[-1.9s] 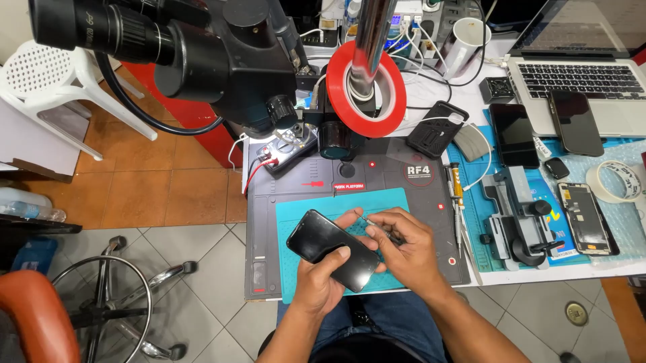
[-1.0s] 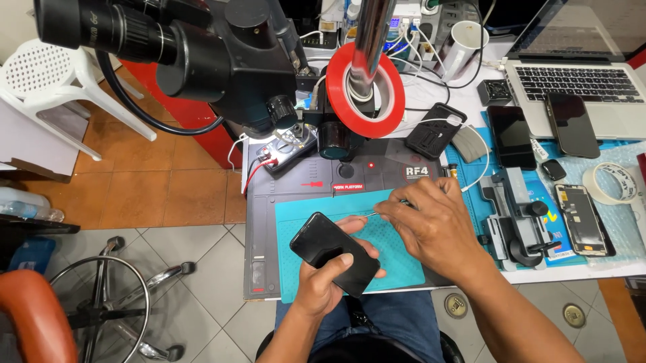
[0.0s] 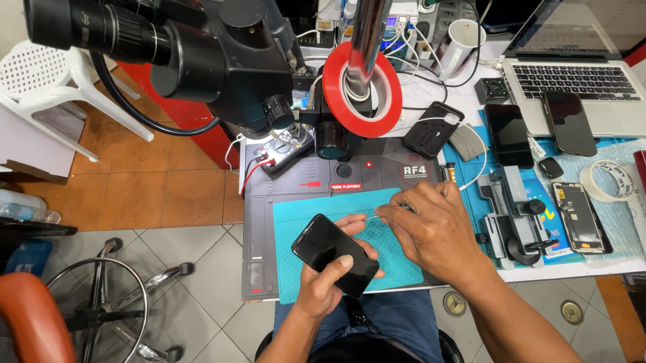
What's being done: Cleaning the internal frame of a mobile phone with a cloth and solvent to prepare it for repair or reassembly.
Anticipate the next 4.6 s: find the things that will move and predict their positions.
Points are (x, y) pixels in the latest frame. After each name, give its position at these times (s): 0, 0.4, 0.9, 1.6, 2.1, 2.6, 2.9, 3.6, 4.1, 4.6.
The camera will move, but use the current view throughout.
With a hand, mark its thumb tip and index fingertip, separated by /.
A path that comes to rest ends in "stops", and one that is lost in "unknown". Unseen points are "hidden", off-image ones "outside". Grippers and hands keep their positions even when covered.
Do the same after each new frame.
black smartphone: (335, 255) (334, 255) (335, 254) (335, 254) (329, 251) (304, 244) stops
silver precision screwdriver: (394, 211) (393, 209) (393, 210) (393, 210) (386, 217) (370, 253) (367, 254) (366, 255) (366, 253) (375, 260)
left hand: (350, 256)/(362, 226) (349, 254)/(362, 225) (351, 255)/(363, 226) (350, 255)/(363, 226) (340, 250)/(352, 225) (294, 232)/(306, 219) stops
right hand: (385, 210)/(377, 211) (387, 210)/(381, 210) (387, 210)/(380, 209) (383, 213)/(380, 210) (388, 218)/(382, 213) (368, 259)/(364, 249) (361, 259)/(359, 249) (359, 258)/(355, 249) (363, 256)/(360, 249) (378, 264)/(377, 260)

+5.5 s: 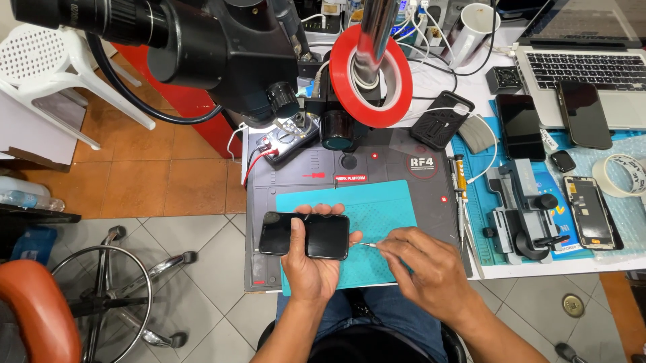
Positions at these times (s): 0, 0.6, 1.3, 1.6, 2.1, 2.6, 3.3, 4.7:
silver precision screwdriver: (382, 247) (380, 246) (384, 250) (388, 252) (387, 252) (384, 255) (382, 261) (369, 271)
right hand: (383, 250)/(380, 245) (380, 251)/(376, 242) (382, 254)/(374, 242) (380, 255)/(380, 249) (378, 257)/(375, 245) (378, 258)/(377, 247) (379, 261)/(381, 256) (363, 269)/(369, 266)

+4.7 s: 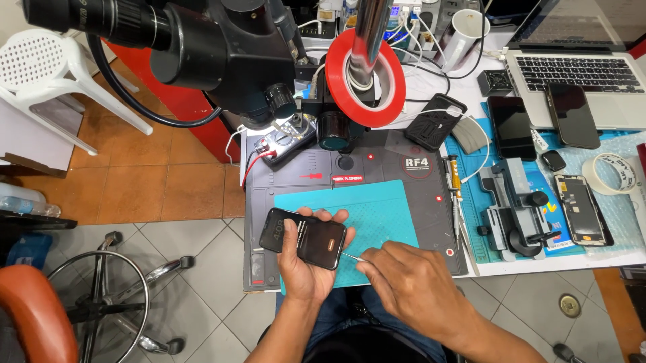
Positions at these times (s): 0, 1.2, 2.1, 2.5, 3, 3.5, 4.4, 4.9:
black smartphone: (303, 239) (326, 241) (353, 221) (362, 211) stops
silver precision screwdriver: (365, 262) (425, 201) stops
black rugged phone case: (435, 122) (435, 122) (435, 122) (435, 122) (441, 136) (405, 226) (372, 248) (340, 247)
left hand: (289, 222)/(308, 214) (288, 238)/(331, 214) (324, 258)/(304, 229) (325, 259)/(304, 231) (318, 257)/(300, 232) (342, 255)/(354, 230) (328, 258)/(358, 236) (292, 237)/(346, 215)
right hand: (361, 265)/(367, 262) (345, 296)/(358, 224) (370, 245)/(361, 202) (374, 197)/(382, 163) (453, 156)/(451, 155) (462, 250)/(445, 245) (423, 296)/(418, 289) (588, 295)/(582, 298)

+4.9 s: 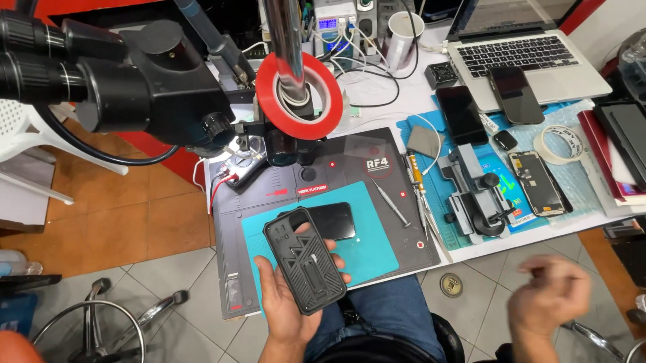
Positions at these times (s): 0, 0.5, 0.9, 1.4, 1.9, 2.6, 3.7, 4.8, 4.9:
black rugged phone case: (305, 260) (297, 261) (296, 262) (286, 254) (285, 253) (283, 252) (289, 257) (302, 250) (302, 250)
desk drawer: hidden hidden (551, 242) (566, 277) stops
clear plastic bag of wipes: hidden hidden hidden (593, 232) (593, 232) (593, 232) (605, 260) (618, 249) (606, 246)
left hand: (256, 258)/(309, 227) (260, 264)/(299, 229) (260, 266)/(296, 231) (252, 260)/(284, 228) (253, 256)/(282, 224) (252, 257)/(280, 226) (284, 250)/(242, 228) (326, 273)/(287, 245) (323, 274)/(284, 247)
right hand: (555, 265)/(550, 268) (555, 240)/(519, 235) (551, 235)/(518, 217) (602, 265)/(606, 259) (524, 288)/(509, 282) (520, 268)/(514, 271) (645, 243)/outside (644, 253)/(643, 248) (633, 252)/(632, 246)

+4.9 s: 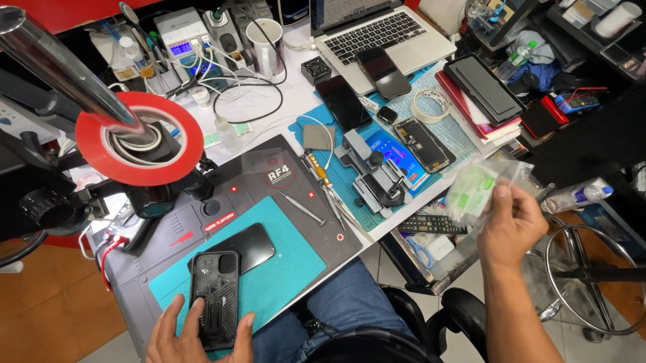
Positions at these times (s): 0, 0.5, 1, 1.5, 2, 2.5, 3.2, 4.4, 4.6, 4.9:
black rugged phone case: (216, 299) (204, 309) (204, 309) (204, 309) (204, 309) (211, 302) (206, 305) (199, 312) stops
clear plastic bag of wipes: (482, 190) (359, 312) (312, 327) (336, 335) (370, 288) (425, 252) stops
small white cloth: hidden hidden hidden hidden hidden hidden (469, 201) (263, 326) (259, 333) (267, 336)
clear solvent squeeze bottle: (228, 135) (228, 135) (228, 135) (228, 135) (228, 135) (228, 135) (228, 135) (242, 116) (245, 112) (325, 276)
left hand: (250, 313)/(198, 303) (373, 340)/(330, 277) (335, 341)/(309, 318) (345, 333)/(331, 339) (310, 355)/(302, 320) (213, 314)/(155, 302) (214, 312)/(165, 298) (269, 328)/(254, 318) (263, 335)/(254, 323) (256, 333)/(267, 319)
right hand: (503, 187)/(502, 181) (368, 311)/(373, 308) (346, 314)/(341, 318) (360, 313)/(356, 322) (403, 258)/(406, 264) (470, 210)/(464, 212) (480, 205)/(482, 201) (223, 139)/(215, 125) (224, 123)/(227, 105) (307, 319)/(291, 276)

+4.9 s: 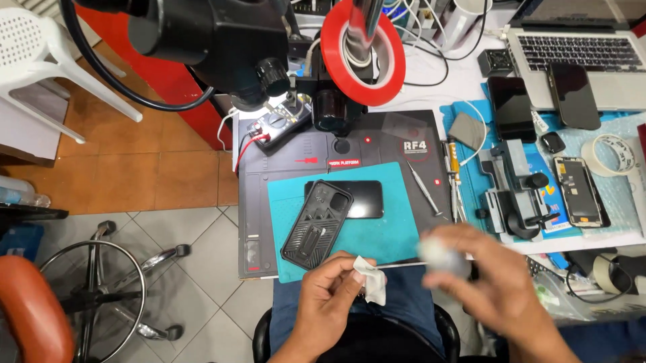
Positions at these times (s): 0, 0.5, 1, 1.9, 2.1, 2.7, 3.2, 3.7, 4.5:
small white cloth: (370, 279) (376, 283) (374, 281) (372, 283) (372, 282) (371, 278) (373, 276) (361, 283) (410, 267)
clear solvent squeeze bottle: (444, 259) (434, 297) (434, 297) (432, 303) (432, 302) (439, 294) (489, 93) (474, 61) (473, 70)
left hand: (363, 271)/(374, 265) (370, 273)/(381, 263) (363, 273)/(378, 264) (371, 275)/(387, 267) (370, 276)/(386, 267) (368, 273)/(385, 266) (380, 295)/(384, 266) (367, 287)/(375, 281) (354, 260)/(317, 227)
right hand: (425, 287)/(432, 242) (425, 317)/(425, 276) (427, 318)/(424, 278) (422, 326)/(422, 281) (423, 329)/(421, 282) (428, 314)/(424, 271) (500, 85)/(515, 68) (468, 61)/(494, 52) (426, 265)/(423, 249)

